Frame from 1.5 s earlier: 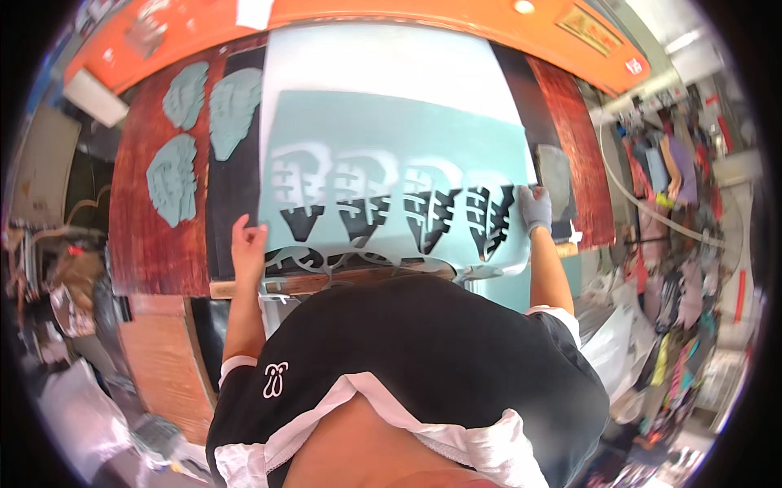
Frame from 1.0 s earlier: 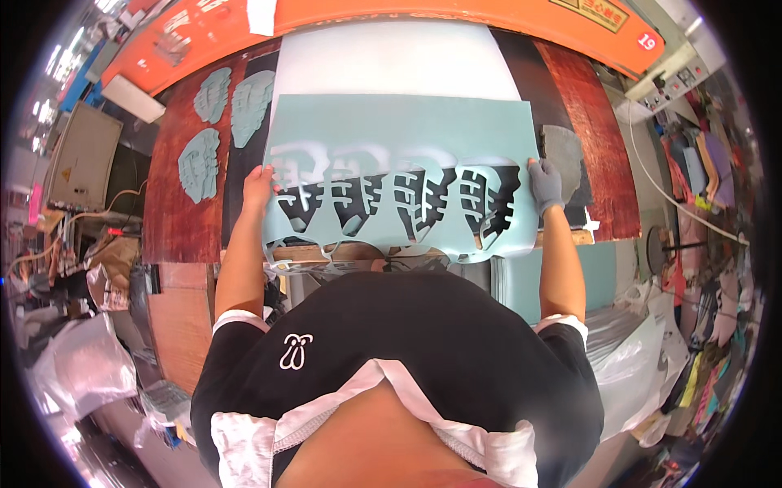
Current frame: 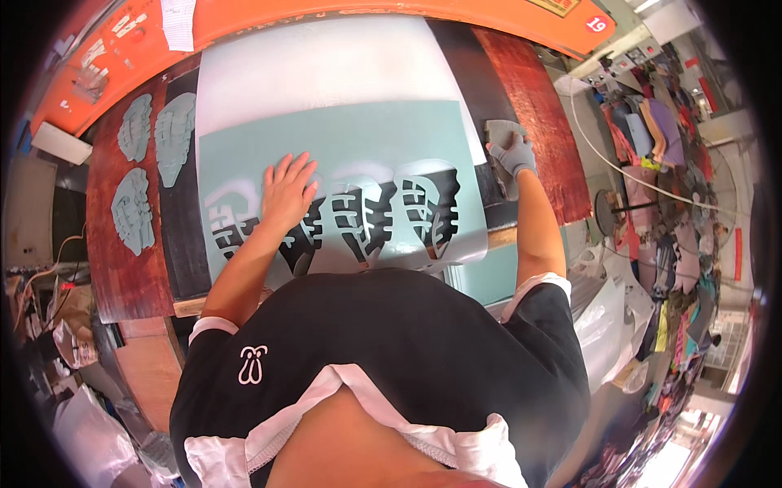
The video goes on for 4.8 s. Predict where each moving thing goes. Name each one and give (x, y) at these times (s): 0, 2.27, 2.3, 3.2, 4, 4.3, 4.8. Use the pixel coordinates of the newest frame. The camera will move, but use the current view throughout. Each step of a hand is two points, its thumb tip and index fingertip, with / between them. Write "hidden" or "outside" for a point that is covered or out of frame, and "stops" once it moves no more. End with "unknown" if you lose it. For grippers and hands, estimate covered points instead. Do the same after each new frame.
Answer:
grey cutting die: (503, 152) (421, 129) (419, 128) (431, 132) (424, 125) (428, 126) (421, 126)
left hand: (312, 184)/(313, 162) (376, 157)/(411, 118) (371, 150)/(409, 113) (385, 161)/(397, 114) (378, 151)/(386, 103) (377, 152)/(389, 104) (417, 117)/(419, 95)
right hand: (488, 148)/(517, 132) (452, 143)/(455, 129) (451, 146)/(454, 132) (443, 166)/(466, 144) (458, 163)/(472, 148) (446, 156)/(459, 138) (445, 165)/(465, 142)

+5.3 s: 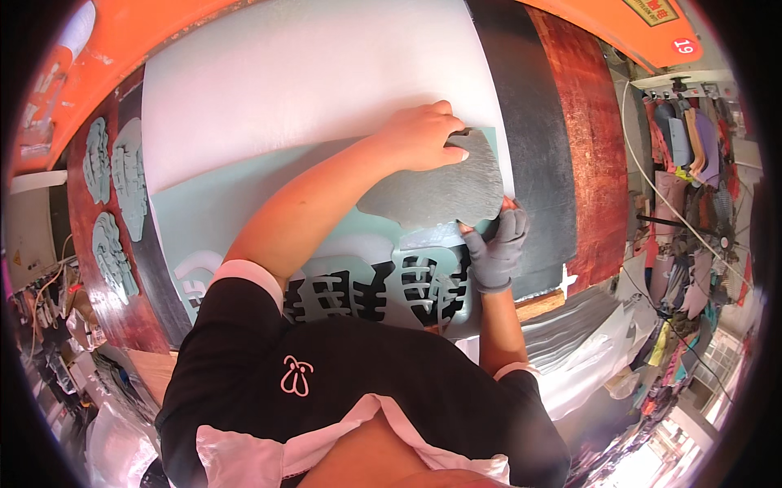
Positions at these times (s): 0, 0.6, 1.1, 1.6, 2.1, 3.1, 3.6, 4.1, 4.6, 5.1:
teal sheet with cut-outs: (354, 238) (354, 238) (354, 238) (334, 218) (337, 208) (325, 213) stops
grey cutting die: (437, 185) (433, 174) (440, 167) (433, 170) (433, 170) (434, 159) (411, 146) (421, 156) stops
left hand: (460, 155)/(458, 131) (451, 140)/(448, 117) (425, 133)/(419, 94) (252, 295)/(228, 272) (304, 256)/(285, 224) (362, 190)/(364, 136) (357, 187)/(360, 131) (440, 123)/(418, 104) (446, 127)/(436, 116) (442, 121)/(433, 113)
right hand: (458, 227)/(497, 201) (458, 216)/(495, 197) (485, 231)/(507, 206) (489, 260)/(500, 242) (478, 221)/(512, 198) (450, 205)/(497, 179) (476, 212)/(520, 185) (460, 215)/(493, 181) stops

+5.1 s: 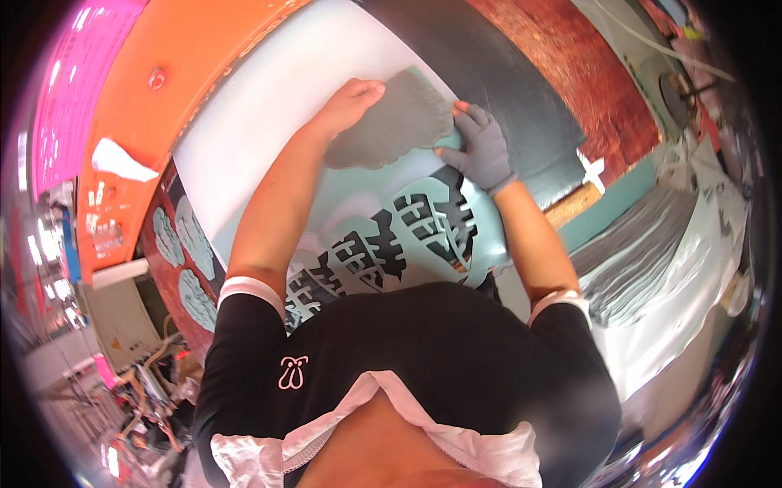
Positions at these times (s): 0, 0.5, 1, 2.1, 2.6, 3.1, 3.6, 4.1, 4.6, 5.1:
grey cutting die: (391, 122) (403, 127) (405, 111) (405, 111) (405, 111) (405, 111) (405, 111) (405, 111) (474, 167) (485, 168)
sliding press table with white cutting board: (275, 110) (275, 110) (275, 110) (325, 166) (359, 200) (354, 199) (351, 201) (375, 254) (369, 230) (369, 230)
left hand: (379, 88)/(379, 87) (327, 173)/(315, 151) (342, 331)/(327, 321) (326, 310)/(317, 314) (320, 306)/(312, 310) (314, 300)/(307, 305) (370, 348)/(360, 353) (437, 398)/(426, 403) (422, 393)/(409, 397) (476, 324)/(449, 312)
right hand: (441, 152)/(450, 111) (444, 154)/(459, 114) (451, 139)/(464, 101) (522, 150)/(524, 148) (514, 160)/(505, 150) (493, 155)/(500, 150) (552, 219)/(554, 214) (599, 278)/(600, 278) (503, 277)/(484, 247) (527, 264)/(529, 218)

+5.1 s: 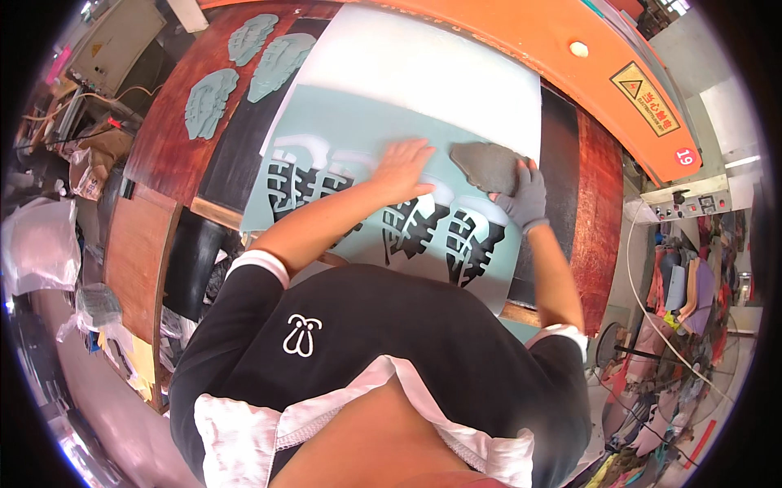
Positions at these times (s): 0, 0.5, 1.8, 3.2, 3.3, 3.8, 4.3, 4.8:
grey cutting die: (489, 167) (491, 185) (398, 147) (392, 153) (395, 156) (428, 161) (419, 153) (404, 139)
left hand: (429, 188)/(431, 149) (479, 200)/(504, 162) (385, 163)/(409, 118) (368, 140)/(368, 109) (359, 161)/(360, 116) (364, 154)/(362, 118) (435, 187)/(449, 144) (394, 168)/(417, 123)
right hand: (491, 196)/(520, 162) (494, 206)/(531, 184) (500, 211)/(529, 200) (499, 215)/(531, 201) (501, 216)/(532, 203) (513, 219)/(538, 205) (511, 216)/(537, 204) (510, 229)/(537, 224)

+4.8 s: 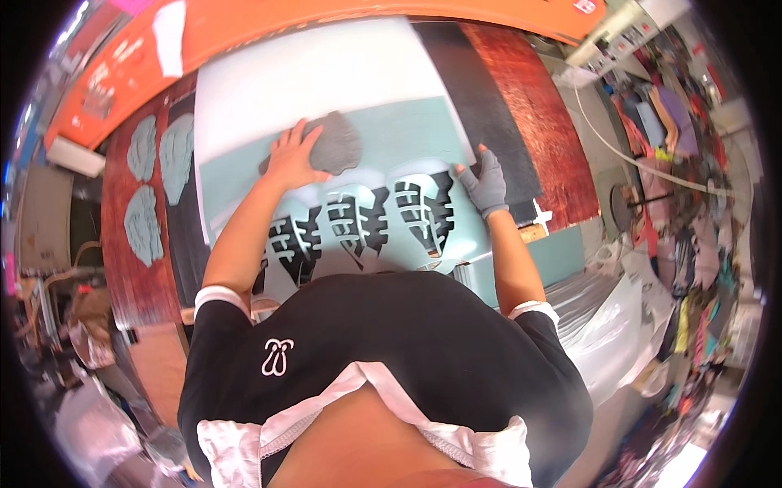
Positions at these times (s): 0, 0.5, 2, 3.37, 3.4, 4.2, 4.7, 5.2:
teal sheet with cut-outs: (342, 189) (342, 189) (347, 210) (366, 198) (368, 197) (314, 210) (315, 216) (332, 208)
grey cutting die: (320, 146) (437, 124) (516, 156) stops
teal ribbed cut piece: hidden hidden hidden (566, 96) (573, 95) (247, 193) (139, 248) (158, 255)
left hand: (322, 181)/(317, 129) (407, 151)/(409, 104) (356, 178)/(338, 146) (374, 189)/(376, 160) (374, 189)/(375, 160) (264, 186)/(273, 171) (159, 251)/(164, 243) (213, 234)/(194, 225)
right hand: (458, 169)/(480, 148) (489, 217)/(495, 214) (386, 194)/(397, 158) (603, 98)/(587, 89) (613, 98)/(597, 87) (398, 172)/(400, 148) (428, 170)/(436, 150) (445, 132)/(462, 122)

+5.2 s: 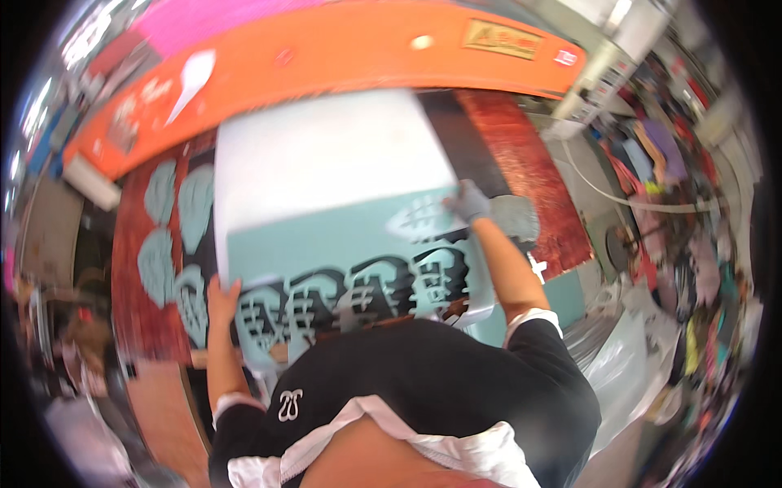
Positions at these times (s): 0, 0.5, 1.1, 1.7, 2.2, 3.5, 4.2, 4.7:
teal sheet with cut-outs: (348, 268) (354, 266) (423, 361) outside outside outside hidden hidden
left hand: (237, 285)/(217, 275) (220, 257)/(219, 261) (327, 251)/(338, 240) (517, 434)/(521, 421) unknown
right hand: (446, 201)/(460, 190) (451, 203)/(455, 191) (506, 429)/(495, 430) outside unknown

